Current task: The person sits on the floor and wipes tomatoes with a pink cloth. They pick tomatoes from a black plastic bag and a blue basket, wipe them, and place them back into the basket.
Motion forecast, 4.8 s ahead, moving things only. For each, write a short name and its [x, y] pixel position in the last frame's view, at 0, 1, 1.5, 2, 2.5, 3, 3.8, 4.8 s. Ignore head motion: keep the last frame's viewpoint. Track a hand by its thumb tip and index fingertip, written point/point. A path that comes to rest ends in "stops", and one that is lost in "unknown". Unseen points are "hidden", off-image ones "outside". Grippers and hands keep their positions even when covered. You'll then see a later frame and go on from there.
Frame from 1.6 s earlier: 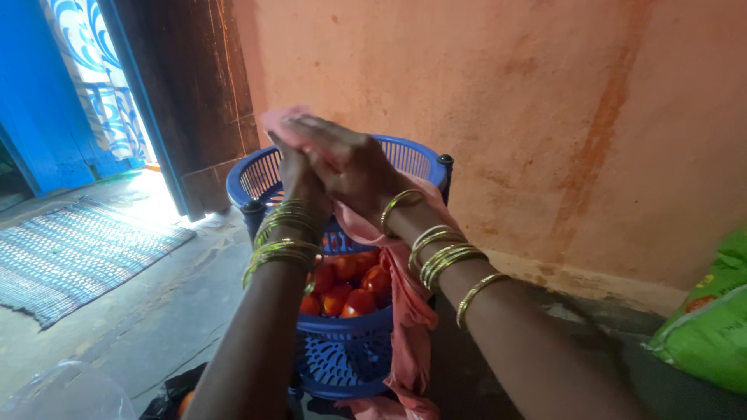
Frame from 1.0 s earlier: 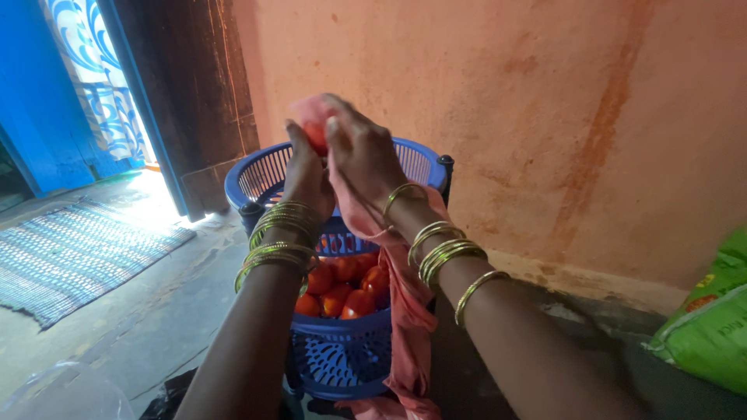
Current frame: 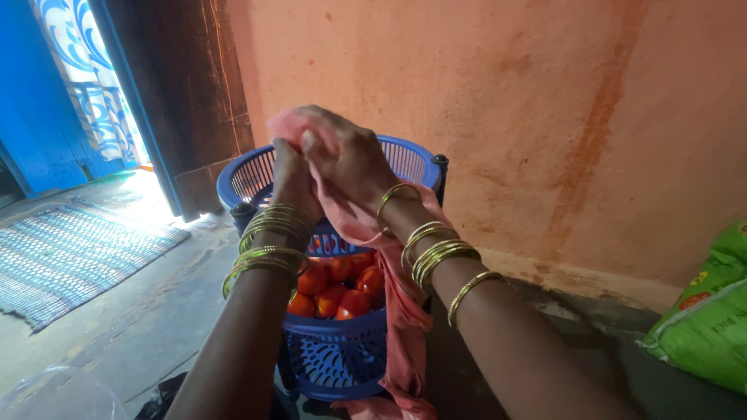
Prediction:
red tomato: hidden hidden [331, 134] [329, 144] [327, 153] [329, 149] [333, 143] [343, 149]
left hand: [282, 134]/[328, 131] [249, 137]/[295, 133] [304, 125]/[333, 147] [298, 125]/[322, 152] [301, 122]/[328, 153] [306, 130]/[340, 137] [316, 129]/[346, 146] [329, 130]/[343, 157]
right hand: [311, 132]/[300, 111] [305, 152]/[295, 109] [347, 123]/[359, 125] [315, 148]/[347, 135] [322, 146]/[361, 144] [319, 145]/[336, 118] [354, 127]/[351, 137] [349, 138]/[363, 126]

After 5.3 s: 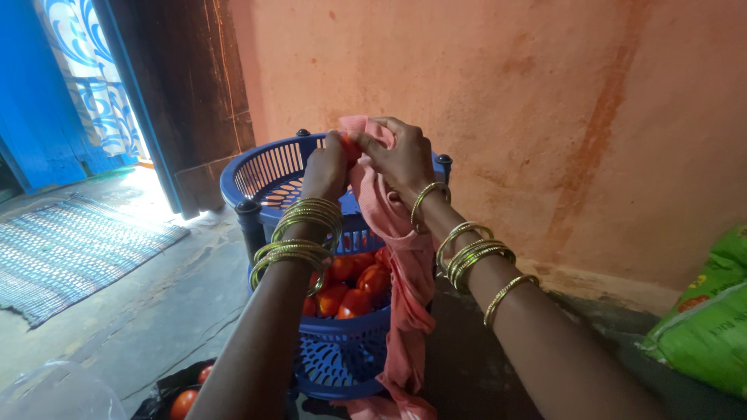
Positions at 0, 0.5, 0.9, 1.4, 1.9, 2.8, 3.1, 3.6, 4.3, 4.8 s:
red tomato: [348, 147] [346, 142] [342, 140] [335, 136] hidden hidden hidden hidden [318, 138] [350, 143]
left hand: [344, 146]/[343, 149] [348, 147]/[340, 142] [319, 124]/[349, 152] [343, 127]/[316, 129] [315, 116]/[348, 141] [308, 122]/[334, 125] [321, 130]/[337, 140] [313, 119]/[331, 120] [293, 125]/[336, 133] [322, 128]/[344, 144]
right hand: [352, 133]/[369, 127] [353, 134]/[368, 130] [339, 148]/[349, 109] [357, 140]/[362, 116] [347, 131]/[338, 107] [337, 124]/[327, 117] [341, 109]/[343, 126] [322, 116]/[313, 111] [319, 118]/[314, 104] [381, 95]/[361, 118]

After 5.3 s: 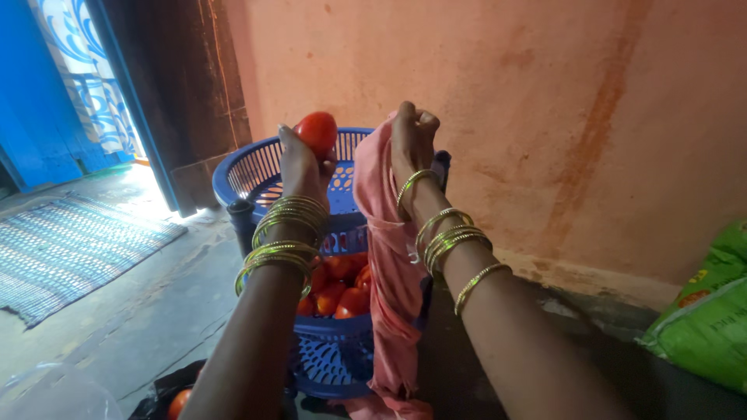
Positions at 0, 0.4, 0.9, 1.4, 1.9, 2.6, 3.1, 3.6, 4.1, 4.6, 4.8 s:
red tomato: [316, 133] [320, 131] [326, 128] [319, 124] [312, 119] [317, 125] [323, 123] [331, 119] [317, 123] stops
left hand: [278, 124]/[317, 137] [295, 117]/[332, 117] [299, 119]/[333, 143] [295, 111]/[324, 113] [281, 126]/[327, 119] [292, 127]/[323, 142] [291, 108]/[341, 107] [319, 100]/[350, 124] [296, 110]/[345, 111] [269, 115]/[315, 107] [295, 108]/[347, 113]
right hand: [397, 108]/[391, 113] [319, 123]/[305, 102] [352, 107]/[351, 86] [323, 144]/[297, 111] [372, 113]/[375, 107] [355, 104]/[344, 82] [330, 112]/[320, 87] [367, 102]/[360, 86] [338, 103]/[336, 85] [314, 134]/[289, 100] [339, 107]/[332, 82]

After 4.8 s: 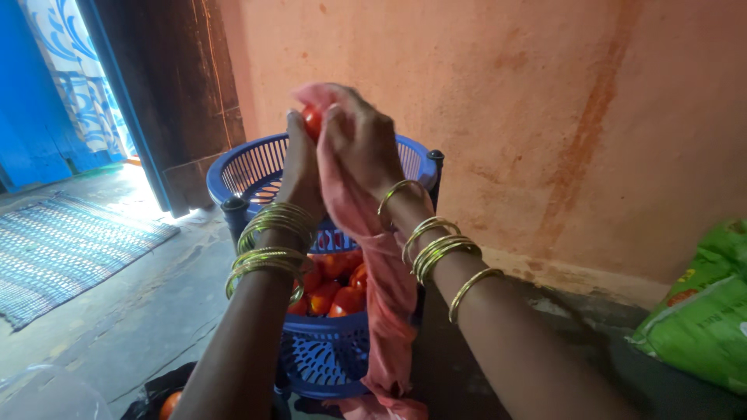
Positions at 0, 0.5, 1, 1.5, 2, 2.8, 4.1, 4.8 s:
red tomato: [312, 123] [308, 128] [305, 132] [300, 128] [308, 132] [336, 121] [307, 137] [294, 139]
left hand: [292, 110]/[343, 115] [303, 111]/[342, 119] [285, 125]/[330, 121] [276, 126]/[325, 122] [301, 120]/[331, 129] [324, 115]/[345, 133] [292, 120]/[322, 126] [269, 133]/[309, 130]
right hand: [335, 109]/[328, 85] [333, 113]/[326, 90] [320, 120]/[312, 99] [318, 121]/[308, 96] [321, 119]/[317, 93] [354, 105]/[354, 91] [321, 126]/[326, 110] [311, 141]/[320, 114]

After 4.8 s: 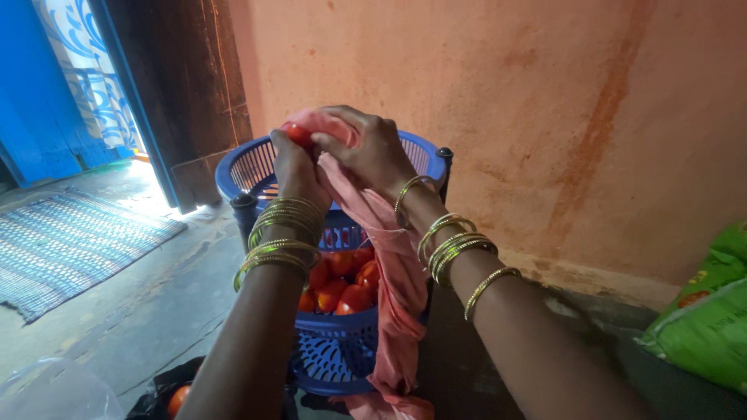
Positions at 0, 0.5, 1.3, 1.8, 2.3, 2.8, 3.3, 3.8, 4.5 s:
red tomato: [299, 135] [325, 118] [314, 134] [319, 135] [322, 136] [330, 132] [338, 128] stops
left hand: [274, 129]/[313, 127] [331, 123]/[323, 109] [333, 132]/[310, 116] [335, 135]/[314, 119] [336, 133]/[309, 122] [288, 118]/[327, 136] [313, 114]/[343, 128] [327, 118]/[354, 149] [326, 116]/[353, 129]
right hand: [316, 137]/[325, 110] [342, 119]/[344, 131] [332, 129]/[343, 119] [333, 126]/[344, 115] [333, 127]/[340, 110] [320, 126]/[308, 109] [339, 116]/[337, 95] [373, 102]/[364, 104] [365, 107]/[364, 105]

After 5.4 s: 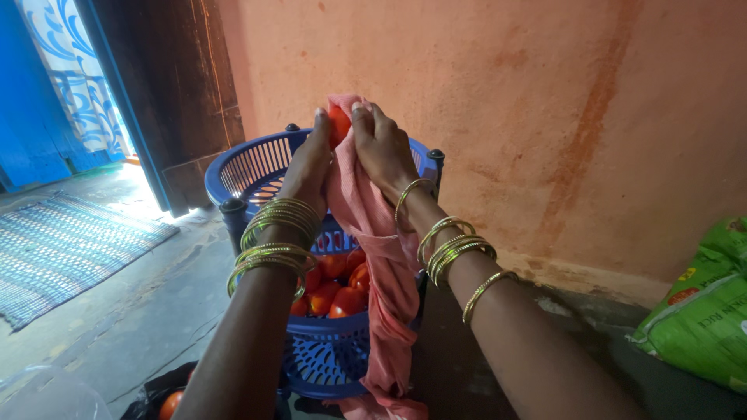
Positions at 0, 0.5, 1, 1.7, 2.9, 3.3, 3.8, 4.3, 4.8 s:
red tomato: [336, 125] [324, 127] [339, 127] [324, 127] [334, 128] [345, 127] [330, 144] [325, 146] [323, 146]
left hand: [320, 113]/[352, 132] [311, 122]/[335, 127] [338, 128]/[340, 122] [318, 133]/[299, 125] [333, 129]/[338, 119] [352, 136]/[330, 117] [341, 149]/[316, 129] [332, 152]/[315, 135] [335, 149]/[319, 140]
right hand: [358, 107]/[360, 104] [336, 120]/[335, 103] [358, 114]/[358, 119] [345, 119]/[341, 124] [349, 117]/[353, 114] [367, 110]/[363, 131] [383, 104]/[372, 127] [341, 130]/[340, 124] [340, 129]/[337, 127]

